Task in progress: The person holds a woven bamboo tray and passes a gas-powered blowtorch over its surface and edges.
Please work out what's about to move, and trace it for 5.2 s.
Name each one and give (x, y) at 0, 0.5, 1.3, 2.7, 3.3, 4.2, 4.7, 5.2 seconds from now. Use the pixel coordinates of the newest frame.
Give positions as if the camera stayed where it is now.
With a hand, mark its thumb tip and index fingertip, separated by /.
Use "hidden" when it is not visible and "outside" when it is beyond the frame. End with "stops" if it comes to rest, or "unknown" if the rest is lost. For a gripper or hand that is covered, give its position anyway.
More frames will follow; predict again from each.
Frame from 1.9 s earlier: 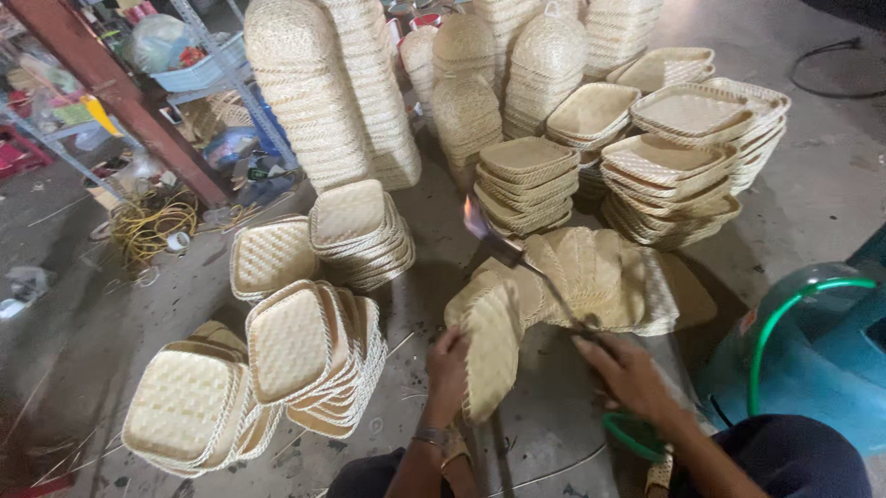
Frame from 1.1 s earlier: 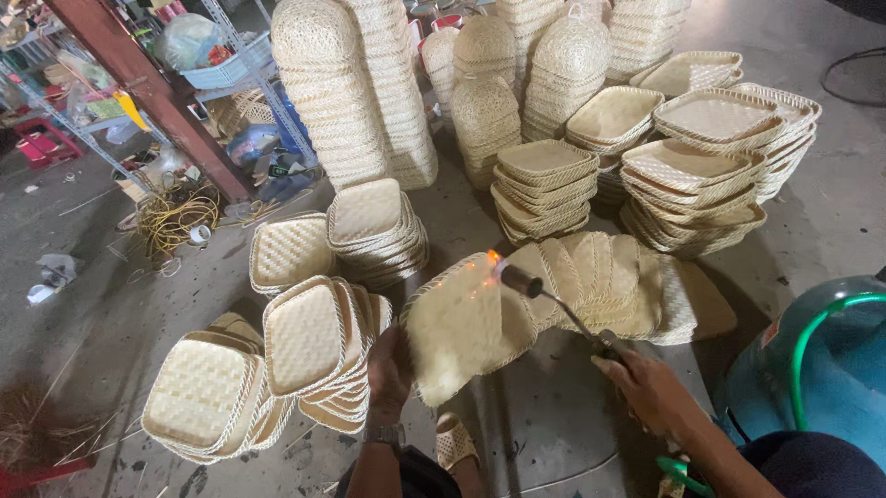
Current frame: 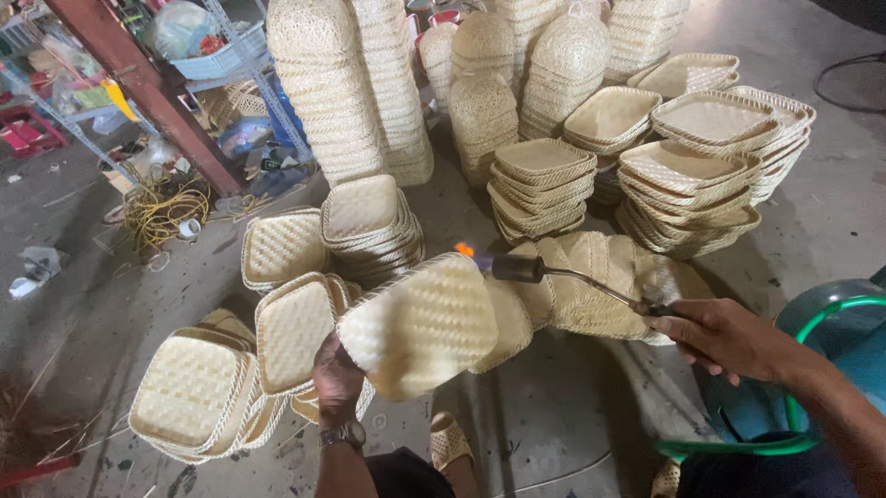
gas blowtorch: (592, 282) (589, 294) (560, 321) (548, 328) (548, 368) hidden hidden (502, 200)
square woven bamboo tray: (418, 326) (407, 308) (408, 295) (420, 314) (405, 333) (274, 483) outside outside
left hand: (333, 333)/(353, 316) (324, 333)/(338, 310) (331, 325)/(346, 302) (376, 338)/(374, 327) (366, 328)/(371, 324) (353, 456)/(349, 441) outside (351, 433)/(355, 438)
right hand: (653, 321)/(672, 341) (654, 331)/(662, 346) (611, 358)/(635, 386) (588, 357)/(604, 372) (611, 395)/(623, 410) unknown

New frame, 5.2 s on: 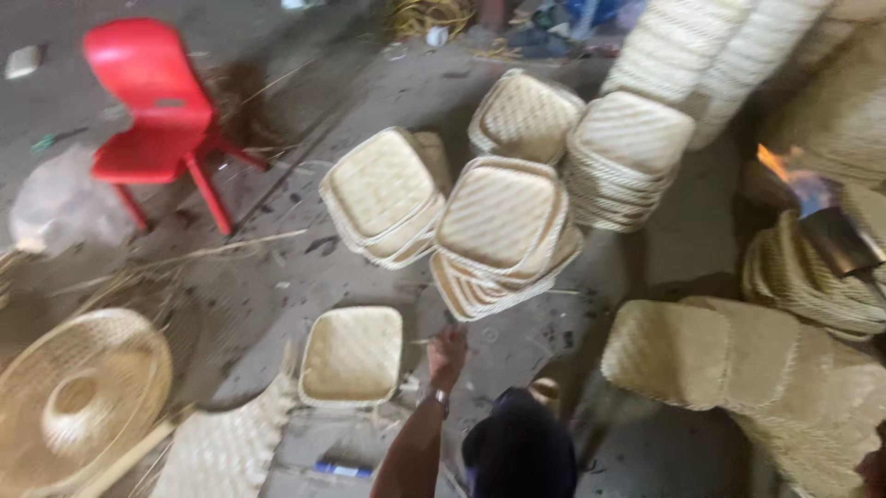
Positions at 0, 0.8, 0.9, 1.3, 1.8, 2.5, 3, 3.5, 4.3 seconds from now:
gas blowtorch: (851, 256) (780, 360) (726, 364) (676, 362) (721, 388) (808, 357) (739, 292) (777, 361) outside
square woven bamboo tray: (497, 214) (494, 207) (499, 203) (575, 187) (611, 213) (651, 251) (688, 286) (693, 279) (815, 424)
left hand: (464, 327)/(462, 331) (488, 258)/(482, 254) (489, 256)/(482, 253) (528, 260)/(516, 257) (538, 279)/(530, 272) (553, 290)/(551, 276) (572, 305)/(574, 292) (581, 302)/(578, 295) (647, 315)/(621, 261)
right hand: (842, 422)/(840, 421) (800, 452)/(800, 435) (752, 456)/(756, 436) (695, 451)/(709, 422) (745, 462)/(759, 436) (821, 443)/(823, 412) (761, 380)/(751, 351) (805, 453)/(799, 424) outside

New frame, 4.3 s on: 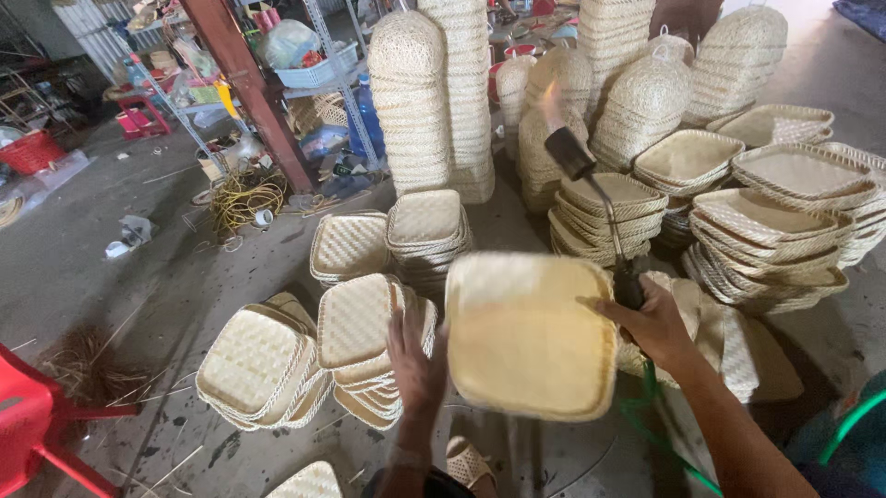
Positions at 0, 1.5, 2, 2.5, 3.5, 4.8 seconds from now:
gas blowtorch: (609, 213) (551, 376) (565, 354) (582, 319) (605, 266) (555, 344)
square woven bamboo tray: (530, 335) (401, 293) (409, 302) (436, 319) (538, 388) (480, 332)
left hand: (449, 331)/(417, 307) (361, 358)/(359, 350) (360, 352)/(359, 348) (375, 354)/(375, 344) (451, 357)/(457, 362) (428, 347)/(436, 340)
right hand: (596, 306)/(613, 305) (593, 413)/(598, 398) (605, 392)/(612, 381) (625, 367)/(626, 358) (613, 343)/(623, 339) (614, 394)/(602, 390)

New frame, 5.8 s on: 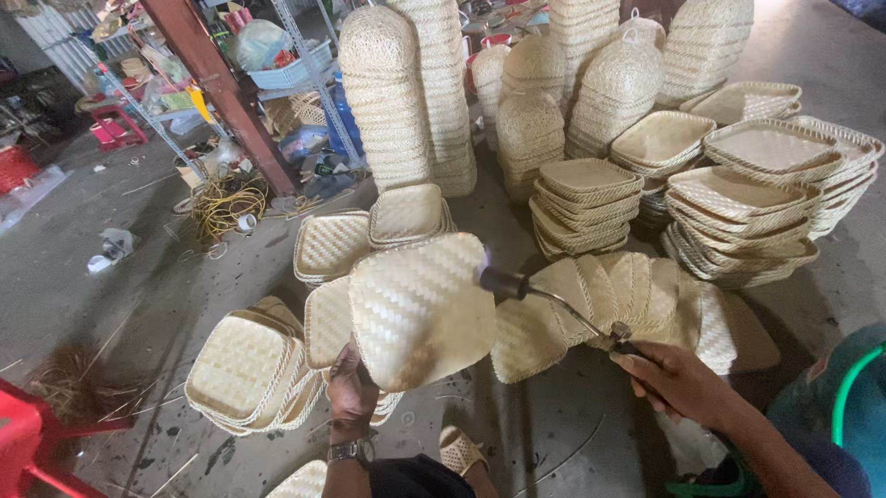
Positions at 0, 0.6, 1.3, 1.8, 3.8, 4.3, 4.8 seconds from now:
gas blowtorch: (574, 311) (575, 332) (583, 339) (542, 310) hidden hidden (576, 291)
square woven bamboo tray: (422, 311) (399, 288) (396, 289) (453, 314) (286, 473) stops
left hand: (354, 344)/(361, 330) (342, 337)/(352, 317) (338, 340)/(354, 318) (417, 339)/(424, 337) (380, 437)/(358, 440) (369, 351)/(373, 361) (363, 349)/(364, 350)
right hand: (624, 356)/(627, 375) (632, 386)/(637, 404) (639, 375)/(646, 391) (597, 355)/(598, 368) unknown

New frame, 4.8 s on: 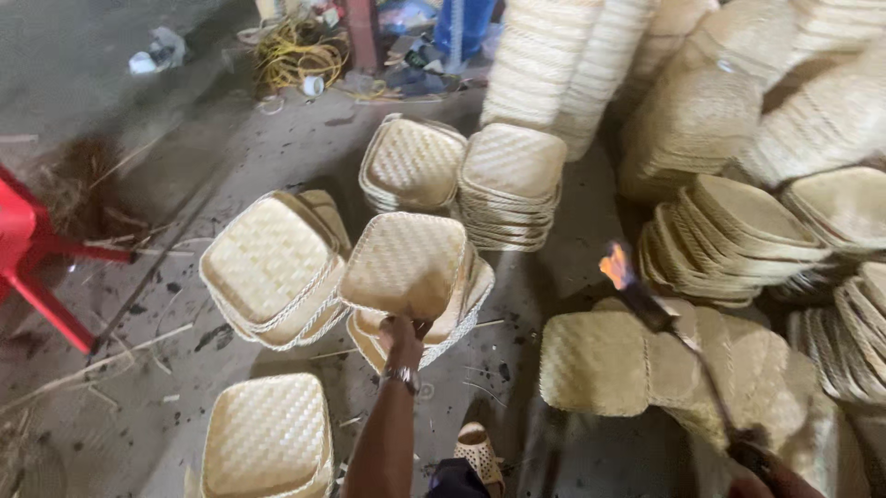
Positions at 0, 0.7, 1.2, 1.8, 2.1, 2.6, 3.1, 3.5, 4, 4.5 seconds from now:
gas blowtorch: (702, 367) (651, 410) (725, 445) (785, 421) (675, 382) (699, 397) outside (797, 400) (683, 457) (693, 483)
square woven bamboo tray: (404, 266) (527, 269) (578, 301) (634, 374) (674, 424) (714, 437) (763, 492) outside (633, 388) (555, 327)
left hand: (407, 307)/(407, 307) (465, 317)/(456, 320) (484, 328)/(477, 321) (512, 344)/(499, 333) (543, 373)/(523, 369) (577, 413)/(570, 401) (615, 471)/(595, 429) (644, 457)/(629, 416) (510, 364)/(513, 358) (447, 343)/(454, 330)
right hand: (745, 474)/(745, 451) outside/(693, 458) outside outside/(802, 490) (734, 482)/(716, 433) outside/(754, 475) (819, 472)/(827, 483) outside outside outside

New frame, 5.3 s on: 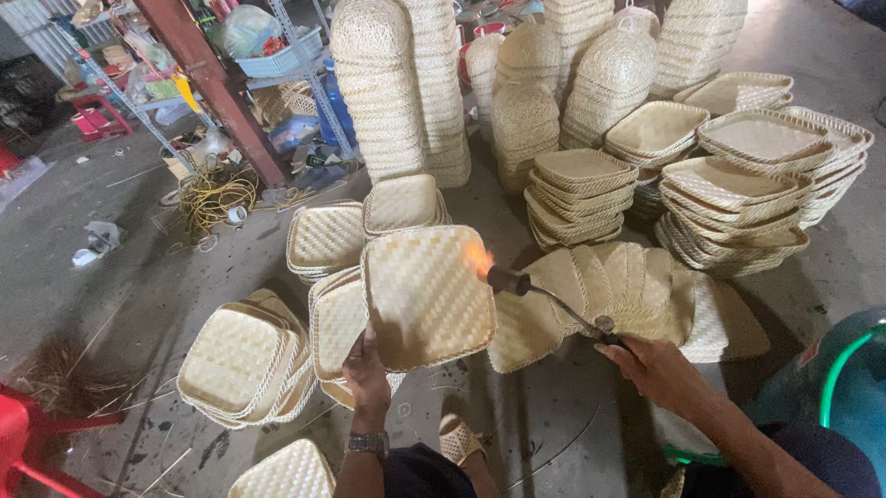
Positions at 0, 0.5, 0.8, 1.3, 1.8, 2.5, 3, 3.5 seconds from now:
gas blowtorch: (568, 307) (509, 297) (623, 229) (621, 249) (581, 297) (553, 314) (572, 313) (538, 361)
square woven bamboo tray: (429, 296) (472, 310) (497, 325) (525, 346) (509, 334) (457, 322) (453, 307) (444, 287)
left hand: (371, 333)/(372, 324) (405, 335)/(418, 336) (416, 341)/(427, 348) (465, 323)/(446, 313) (492, 321)/(496, 319) (403, 340)/(414, 331) (389, 334)/(401, 324) (395, 326)/(404, 316)
right hand: (610, 354)/(617, 360) (563, 339)/(557, 330) (611, 305)/(620, 310) (586, 341)/(603, 334) (612, 359)/(605, 353) (603, 358)/(594, 364) (611, 360)/(608, 367) (590, 402)/(581, 392)

